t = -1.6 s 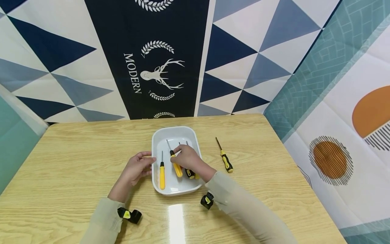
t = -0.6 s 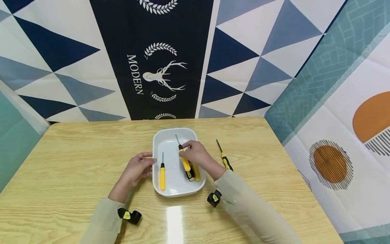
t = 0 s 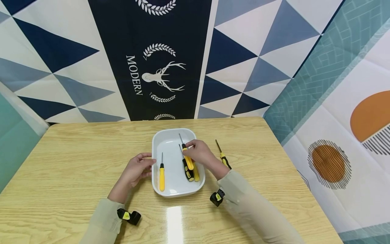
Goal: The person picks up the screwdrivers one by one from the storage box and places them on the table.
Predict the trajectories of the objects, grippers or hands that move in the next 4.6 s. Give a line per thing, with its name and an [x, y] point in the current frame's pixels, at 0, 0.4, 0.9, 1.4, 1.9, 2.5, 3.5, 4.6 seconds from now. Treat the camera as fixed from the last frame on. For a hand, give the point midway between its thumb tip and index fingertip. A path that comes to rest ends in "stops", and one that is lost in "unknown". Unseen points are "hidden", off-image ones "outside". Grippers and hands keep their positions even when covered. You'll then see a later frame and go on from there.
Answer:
yellow screwdriver with black collar: [187, 155] [189, 154] [192, 153] [195, 153] [198, 152] [204, 152] [214, 152] [225, 153]
right hand: [190, 150] [192, 149] [195, 148] [198, 148] [201, 147] [208, 146] [218, 147] [230, 147]

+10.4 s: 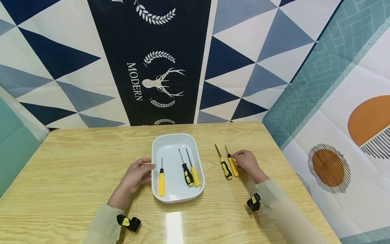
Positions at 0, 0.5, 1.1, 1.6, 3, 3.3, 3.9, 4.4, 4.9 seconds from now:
right hand: [241, 155] [238, 151] [229, 149] [218, 150] [194, 155] [189, 157] [180, 161] [176, 165] [172, 167]

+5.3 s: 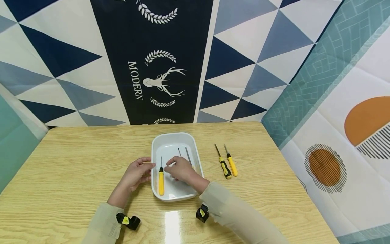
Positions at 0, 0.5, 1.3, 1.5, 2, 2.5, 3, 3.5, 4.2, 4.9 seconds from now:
yellow screwdriver with black collar: [161, 176] [161, 176] [161, 176] [161, 176] [161, 176] [161, 177] [161, 177] [162, 176] [166, 172] [168, 168]
right hand: [171, 167] [169, 169] [169, 170] [169, 171] [167, 171] [166, 174] [166, 174] [167, 175] [171, 172] [173, 167]

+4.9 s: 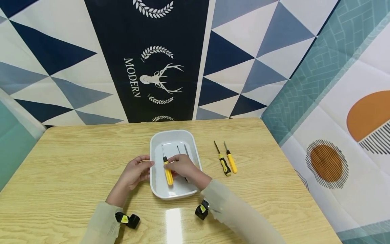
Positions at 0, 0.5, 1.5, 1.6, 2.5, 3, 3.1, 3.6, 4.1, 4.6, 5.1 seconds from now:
yellow screwdriver with black collar: [167, 167] [171, 163] [175, 162] [175, 162] [177, 159] [180, 157] [181, 157] [185, 155] [190, 154] [198, 152] [215, 151]
right hand: [172, 165] [176, 162] [180, 160] [180, 160] [182, 157] [185, 155] [186, 155] [190, 153] [195, 151] [204, 149] [221, 147]

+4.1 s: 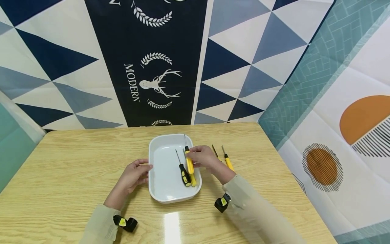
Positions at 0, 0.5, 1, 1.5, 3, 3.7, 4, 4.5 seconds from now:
yellow screwdriver with black collar: [188, 157] [196, 155] [213, 154] [221, 154] [235, 159] stops
right hand: [193, 154] [202, 152] [219, 151] [227, 151] [241, 157] stops

